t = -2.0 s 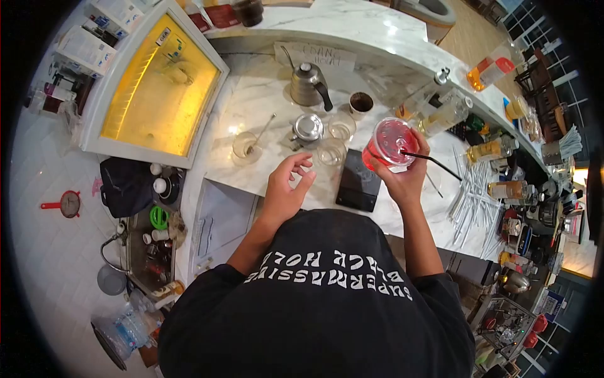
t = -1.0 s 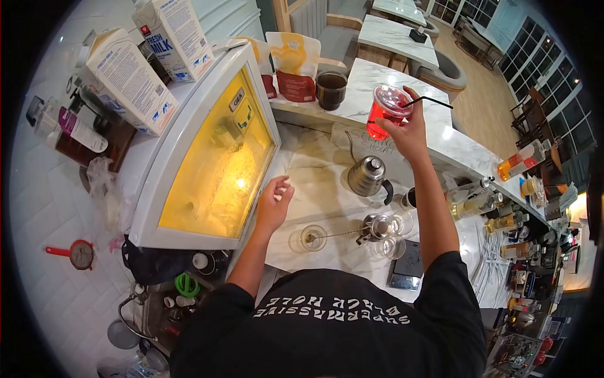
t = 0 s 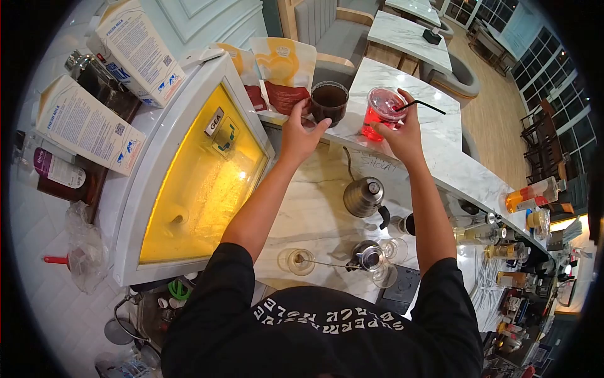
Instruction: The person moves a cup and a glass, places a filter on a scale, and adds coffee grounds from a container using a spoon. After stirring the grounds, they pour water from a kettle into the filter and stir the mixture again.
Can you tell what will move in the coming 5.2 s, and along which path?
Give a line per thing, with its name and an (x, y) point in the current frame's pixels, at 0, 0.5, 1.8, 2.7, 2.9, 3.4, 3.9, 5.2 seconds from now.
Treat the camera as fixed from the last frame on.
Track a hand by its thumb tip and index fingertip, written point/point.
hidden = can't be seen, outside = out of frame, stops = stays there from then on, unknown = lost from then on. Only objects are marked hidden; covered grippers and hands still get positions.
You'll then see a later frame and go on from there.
plastic cup of red drink with straw: (382, 114) (399, 123) (440, 146) (403, 100) (364, 89) (325, 103) (330, 99) (329, 101)
glass of black coffee: (328, 104) (339, 105) (367, 121) stops
left hand: (329, 121)/(308, 100) (341, 124)/(319, 98) (356, 127)/(337, 91) (300, 183)/(286, 161) (280, 217)/(268, 199) (271, 243)/(261, 225) (275, 244)/(266, 226) (275, 247)/(266, 229)
right hand: (375, 122)/(398, 90) (393, 131)/(417, 99) (431, 157)/(460, 126) (391, 112)/(424, 70) (343, 94)/(379, 65) (304, 108)/(335, 89) (309, 102)/(345, 86) (271, 47)/(281, 31)

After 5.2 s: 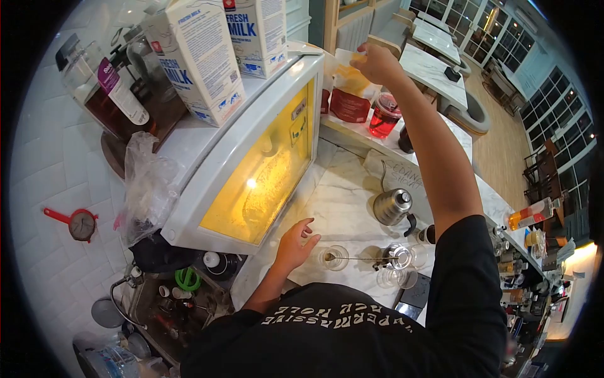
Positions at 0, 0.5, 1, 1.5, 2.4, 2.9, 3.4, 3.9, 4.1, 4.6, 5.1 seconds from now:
yellow, white and red pouch: (354, 87) (352, 88) (352, 89) (350, 102) stops
empty clear glass: (388, 278) (388, 278) (388, 278) (388, 278) (388, 278) (388, 278) (388, 278) (388, 278) (388, 278) (403, 275) (431, 295)
right hand: (353, 62)/(360, 51) (357, 59)/(350, 55) (359, 60)/(349, 54) (361, 63)/(363, 46) (507, 233)/(520, 213) (479, 301)/(491, 289) (454, 299)/(471, 286) (454, 288)/(475, 279) (451, 285)/(472, 276) (396, 285)/(412, 266) (424, 301)/(442, 284)

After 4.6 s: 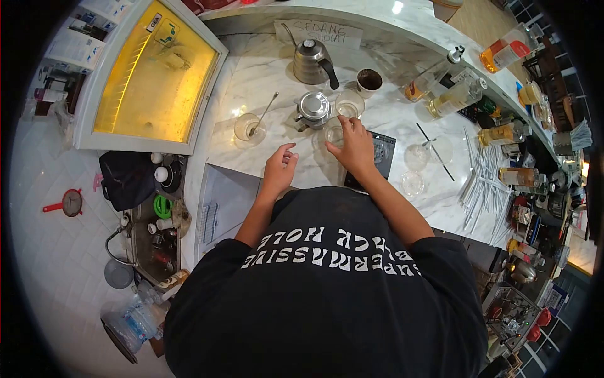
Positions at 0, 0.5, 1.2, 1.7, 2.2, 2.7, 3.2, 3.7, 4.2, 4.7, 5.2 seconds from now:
empty clear glass: (338, 132) (372, 148) (378, 156) (378, 156) (378, 156) (378, 156) hidden hidden hidden hidden hidden
steel drip coffee filter: (313, 110) (313, 110) (313, 110) (313, 110) (312, 110) (374, 147) (384, 153) stops
round steel filter lid: (314, 105) (314, 105) (314, 105) (314, 106) (311, 107) (375, 143) (386, 151) (390, 151) (390, 149) (404, 195) (397, 201)
left hand: (297, 156)/(293, 145) (306, 157)/(303, 146) (305, 131)/(292, 119) (300, 119)/(305, 125) (298, 123)/(303, 128) (354, 149)/(354, 155) (366, 155)/(363, 160) (363, 151)/(364, 151) (330, 154)/(332, 152) (333, 170)/(333, 166) (341, 188)/(341, 184)
right hand: (327, 144)/(340, 116) (365, 159)/(386, 133) (370, 148)/(400, 119) (377, 152)/(403, 132) (389, 154)/(414, 136) (413, 155)/(428, 141) (410, 160)/(418, 145) (387, 169)/(398, 139) (383, 164)/(399, 136) (393, 203)/(409, 188) (389, 212)/(399, 197)

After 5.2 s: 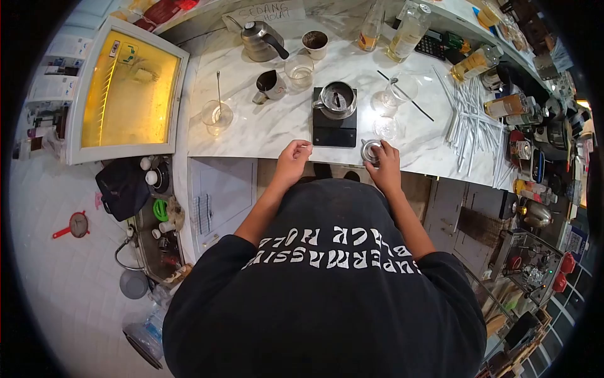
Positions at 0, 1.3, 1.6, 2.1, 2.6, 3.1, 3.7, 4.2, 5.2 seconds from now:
long twisted bar spoon: (219, 94) (219, 94) (219, 97) (228, 98) (367, 64) (402, 70) (388, 57) (405, 101) (413, 111)
paper cup of coffee grounds: (315, 43) (315, 43) (315, 43) (315, 43) (315, 43) (318, 42) (305, 31) (317, 68) (344, 77)
left hand: (308, 148)/(309, 145) (237, 137)/(237, 136) (225, 138)/(225, 136) (228, 140)/(228, 137) (278, 68)/(275, 61) (324, 53)/(317, 29) (320, 50)/(287, 4) (329, 90)/(290, 33) (354, 100)/(327, 44)
right hand: (367, 164)/(373, 147) (247, 99)/(255, 75) (213, 88)/(228, 83) (243, 86)/(241, 94) (412, 86)/(394, 76) (440, 88)/(424, 80) (438, 81)/(415, 70) (450, 130)/(428, 114) (460, 134)/(435, 123)

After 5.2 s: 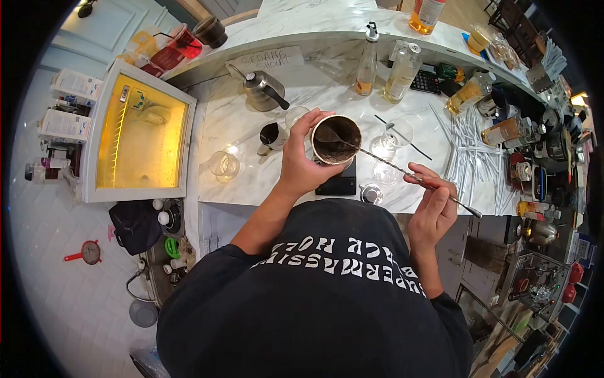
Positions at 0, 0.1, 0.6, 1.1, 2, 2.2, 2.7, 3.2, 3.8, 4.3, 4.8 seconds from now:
long twisted bar spoon: (400, 170) (399, 165) (391, 148) (400, 155) (361, 168) (348, 170) (349, 167) (391, 161) (379, 153) (376, 157) (357, 160)
paper cup of coffee grounds: (335, 140) (335, 136) (323, 132) (275, 146) (305, 153) (303, 154) (303, 158) (282, 156) (288, 155) (300, 151) (309, 153)
left hand: (346, 160)/(317, 110) (346, 158)/(316, 105) (336, 151)/(302, 103) (292, 156)/(250, 128) (319, 168)/(277, 129) (318, 170)/(275, 131) (318, 174)/(277, 134) (298, 168)/(260, 137) (303, 167)/(265, 135) (316, 166)/(278, 129) (322, 169)/(285, 130)
right hand: (445, 189)/(422, 179) (446, 183)/(423, 173) (446, 160)/(426, 155) (445, 166)/(429, 163) (421, 187)/(400, 169) (402, 181)/(382, 169) (407, 168)/(387, 164) (448, 170)/(427, 165) (422, 166)/(408, 158) (439, 168)/(416, 159) (398, 163)/(381, 158)

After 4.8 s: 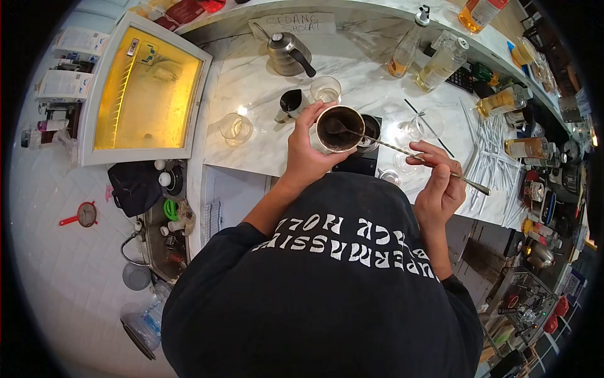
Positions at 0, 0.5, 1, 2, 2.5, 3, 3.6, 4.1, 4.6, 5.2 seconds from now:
long twisted bar spoon: (410, 155) (409, 147) (434, 147) (435, 149) (416, 160) (412, 158) (413, 144) (435, 146) (424, 152) (451, 129)
paper cup of coffee grounds: (339, 129) (340, 127) (308, 119) (324, 119) (338, 127) (340, 128) (343, 128) (324, 122) (317, 123) (321, 97)
left hand: (351, 149)/(318, 100) (351, 148)/(319, 98) (325, 133)/(287, 96) (344, 139)/(300, 91) (349, 146)/(310, 97) (350, 147)/(315, 100) (350, 144)/(323, 94) (334, 137)/(302, 93) (330, 137)/(292, 95) (337, 115)/(295, 66)
right hand: (443, 164)/(424, 153) (452, 155)/(430, 148) (475, 160)/(457, 152) (486, 178)/(465, 158) (450, 175)/(429, 160) (455, 171)/(431, 161) (466, 152)/(449, 150) (485, 166)/(468, 159) (458, 168)/(441, 159) (500, 153)/(481, 140)

